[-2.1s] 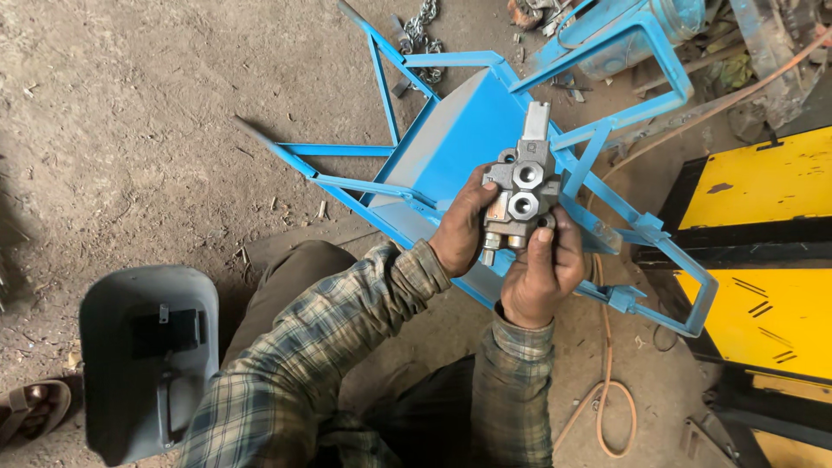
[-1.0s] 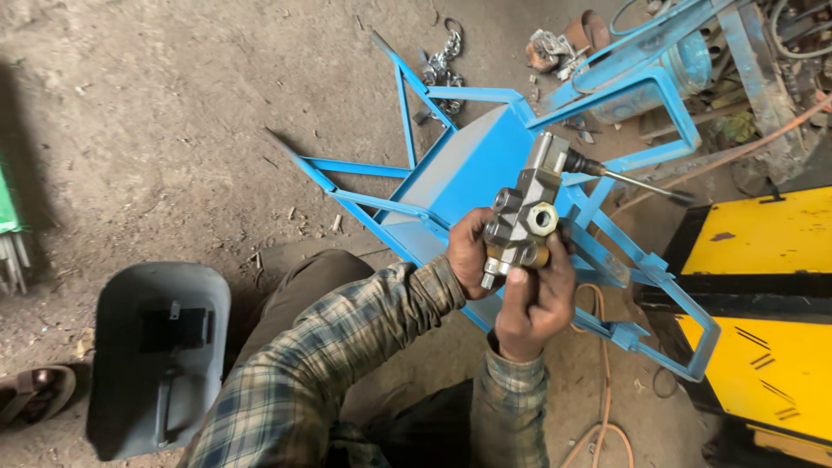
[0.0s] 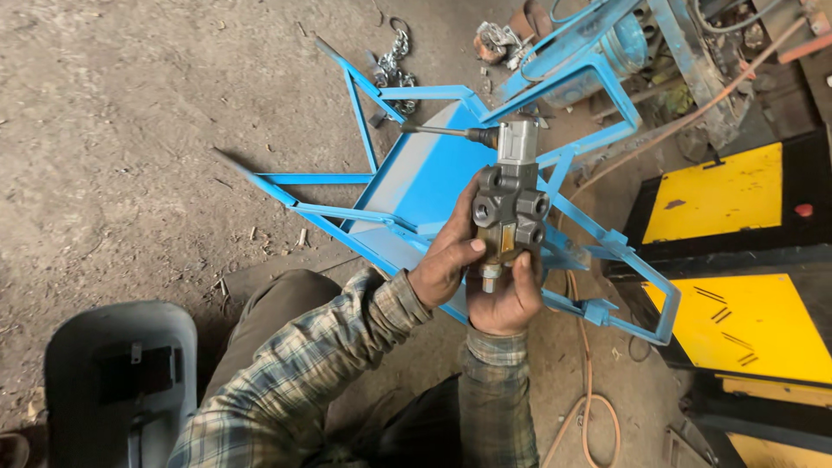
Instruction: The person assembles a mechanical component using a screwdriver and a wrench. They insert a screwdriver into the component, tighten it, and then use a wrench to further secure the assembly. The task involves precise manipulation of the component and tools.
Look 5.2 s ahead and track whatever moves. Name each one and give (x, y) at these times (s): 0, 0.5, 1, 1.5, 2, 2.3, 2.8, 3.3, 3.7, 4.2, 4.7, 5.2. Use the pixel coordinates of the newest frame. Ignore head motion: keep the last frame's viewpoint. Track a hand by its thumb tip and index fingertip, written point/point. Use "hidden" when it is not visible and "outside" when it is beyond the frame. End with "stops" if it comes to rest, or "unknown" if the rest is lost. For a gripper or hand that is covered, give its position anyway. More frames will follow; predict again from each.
metal hydraulic control valve with lever: (510, 202) (512, 207) (515, 206) (520, 204) (517, 206) (524, 211) (521, 212) (548, 248) (537, 254) (550, 255) (552, 260) (540, 253)
left hand: (475, 247)/(489, 171) (490, 270)/(495, 173) (473, 263)/(496, 174) (515, 266)/(500, 179) (520, 269)/(494, 178) (523, 273)/(499, 186) (523, 277)/(498, 187) (523, 296)/(535, 223) (472, 191)/(450, 166) (479, 203)/(441, 200) (484, 208)/(446, 208) (469, 199)/(432, 195)
right hand: (528, 258)/(522, 225) (518, 262)/(520, 224) (512, 266)/(525, 216) (529, 256)/(514, 224) (528, 253)/(507, 224) (530, 258)/(510, 215) (552, 262)/(521, 218) (570, 276)/(529, 245) (571, 288)/(520, 268) (579, 292)/(531, 271) (579, 295)/(528, 269) (573, 289)/(524, 274)

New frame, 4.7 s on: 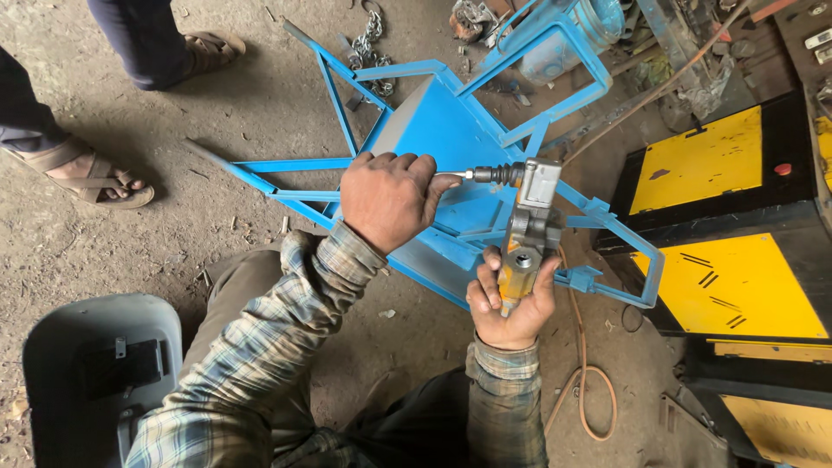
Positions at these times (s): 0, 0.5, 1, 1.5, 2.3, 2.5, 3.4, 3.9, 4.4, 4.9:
left hand: (458, 179)/(421, 182) (443, 171)/(407, 170) (448, 188)/(415, 194) (455, 189)/(422, 196) (453, 188)/(421, 196) (452, 189)/(422, 198) (448, 185)/(416, 192) (447, 184)/(415, 185) stops
right hand: (562, 264)/(510, 241) (555, 258)/(506, 246) (560, 267)/(509, 259) (567, 272)/(514, 263) (565, 262)/(517, 254) (566, 265)/(517, 257) (561, 260)/(512, 255) (556, 260)/(512, 247) stops

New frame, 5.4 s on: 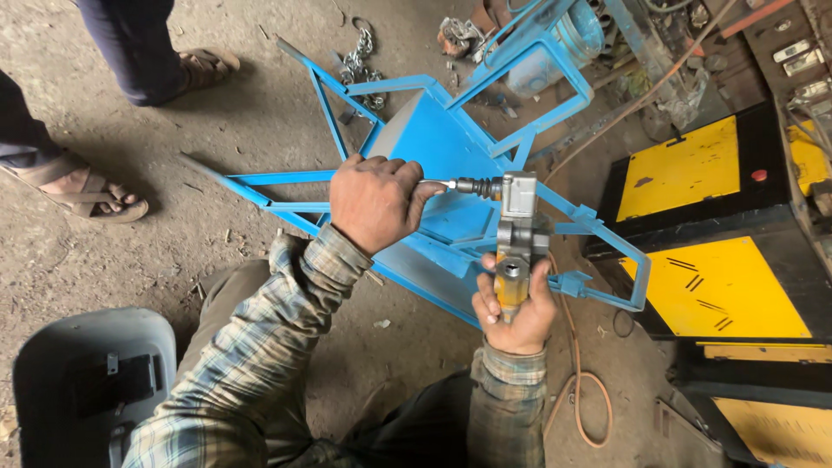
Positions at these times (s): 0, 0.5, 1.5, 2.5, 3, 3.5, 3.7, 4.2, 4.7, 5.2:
metal hydraulic control valve with lever: (517, 237) (512, 228) (514, 227) (538, 331) (536, 289) (533, 281) (536, 271) (538, 270) (539, 274) (543, 277)
left hand: (441, 184)/(408, 186) (440, 183)/(407, 185) (439, 185)/(408, 188) (473, 292)/(482, 275) (487, 297)/(501, 285) (488, 299)/(501, 277) (491, 294)/(502, 271) stops
right hand: (551, 260)/(501, 245) (546, 251)/(499, 244) (551, 253)/(504, 246) (577, 357)/(540, 333) (619, 312)/(591, 281) (587, 304)/(609, 264) (596, 281)/(612, 250) (598, 271)/(597, 262) (590, 273)/(600, 267) (603, 277)/(596, 271)

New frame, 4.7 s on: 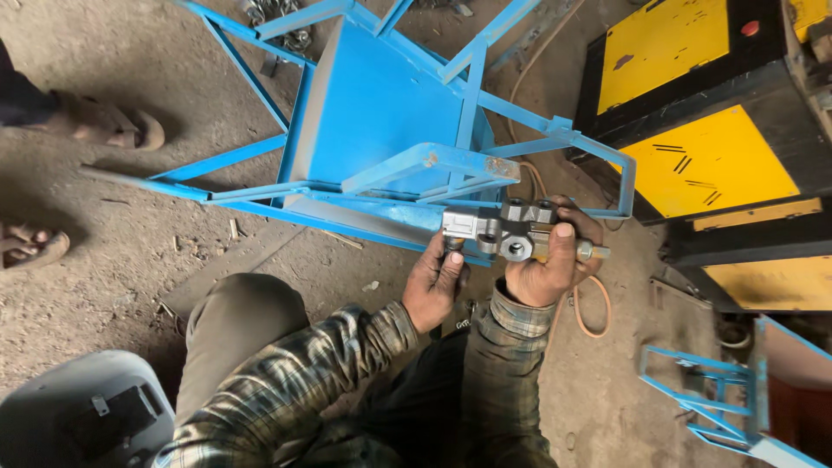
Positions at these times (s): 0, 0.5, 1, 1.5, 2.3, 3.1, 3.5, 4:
left hand: (461, 256)/(464, 224) (464, 256)/(463, 223) (465, 255)/(467, 225) (464, 255)/(462, 221) (465, 259)/(463, 226) (457, 266)/(463, 246) (447, 275)/(461, 305) (442, 271)/(461, 302)
right hand: (555, 230)/(567, 218) (571, 231)/(564, 222) (578, 235)/(556, 226) (571, 231)/(562, 225) (601, 237)/(574, 234) (517, 240)/(591, 233) (536, 243)/(580, 232) (567, 241)/(545, 228)

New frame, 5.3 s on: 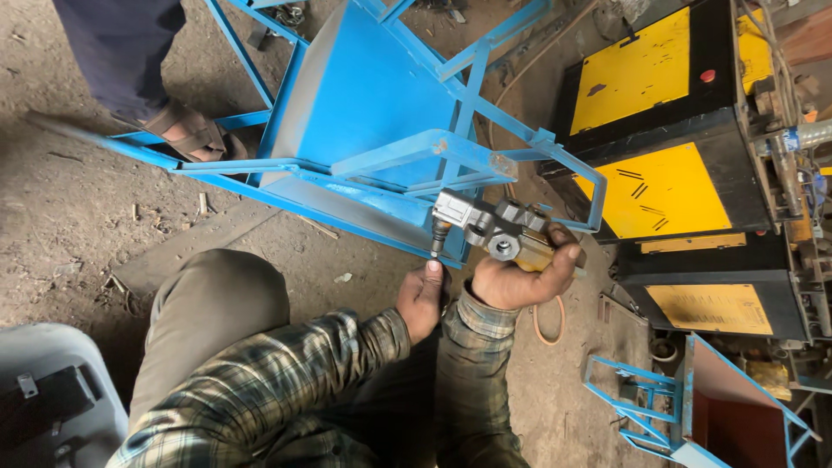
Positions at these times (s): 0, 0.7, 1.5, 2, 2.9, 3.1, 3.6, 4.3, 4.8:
metal hydraulic control valve with lever: (494, 227) (510, 234) (498, 224) (498, 224) (516, 233) (504, 228) (496, 228) (511, 231) (512, 239)
left hand: (434, 262)/(444, 295) (439, 266)/(436, 296) (432, 258)/(429, 290) (430, 259)/(430, 290) (437, 168)/(413, 158) (472, 154)/(456, 131) (455, 148)/(416, 93) (472, 163)/(415, 129) (471, 163)/(415, 117)
right hand: (580, 251)/(554, 237) (598, 258)/(578, 237) (591, 234)/(565, 224) (588, 233)/(563, 226) (530, 296)/(531, 204) (470, 268)/(485, 215) (463, 263)/(487, 218) (475, 258)/(505, 221) (472, 267)/(516, 220)

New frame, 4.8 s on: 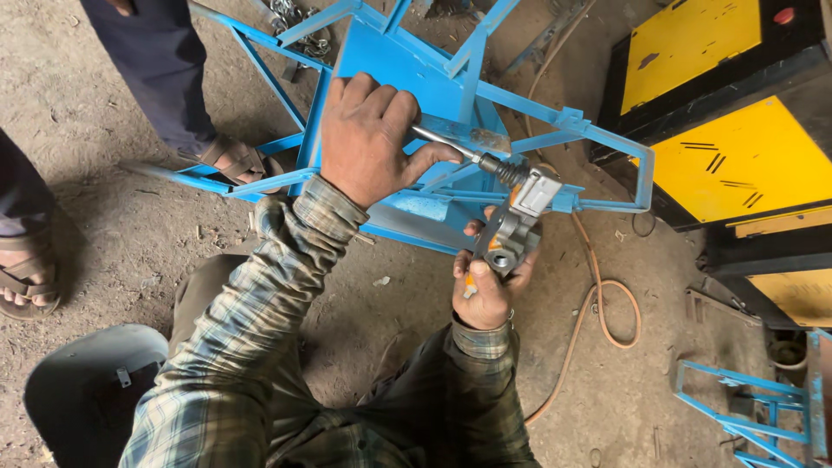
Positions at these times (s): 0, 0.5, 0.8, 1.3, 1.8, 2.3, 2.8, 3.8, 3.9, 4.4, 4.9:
metal hydraulic control valve with lever: (515, 230) (536, 286) (528, 261) (544, 211) (531, 224) (538, 242) (539, 244) (525, 239) (526, 239) (523, 239) (520, 235)
left hand: (461, 159)/(402, 125) (464, 201)/(428, 146) (455, 185)/(427, 141) (465, 147)/(417, 136) (452, 173)/(413, 161) (453, 191)/(423, 182) (457, 202)/(437, 191) (469, 287)/(504, 265) (471, 289)/(506, 263) (472, 293)/(504, 262) (479, 292)/(502, 263)
right hand: (478, 263)/(525, 212) (494, 286)/(582, 273) (499, 278)/(589, 245) (517, 254)/(544, 199) (566, 264)/(533, 225) (579, 277)/(559, 228) (580, 274)/(557, 230) (562, 258)/(549, 224) (562, 257)/(550, 225) (558, 257)/(548, 225) (554, 254)/(543, 222)

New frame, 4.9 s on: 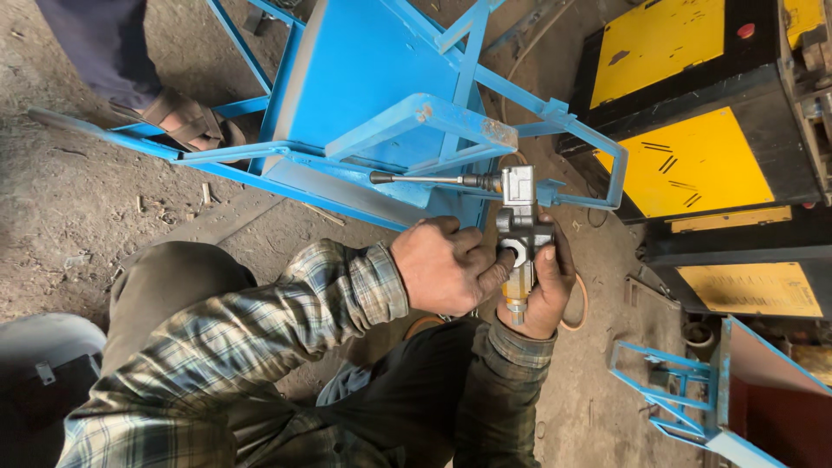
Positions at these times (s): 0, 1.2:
left hand: (477, 284)/(504, 256) (467, 365)/(471, 347)

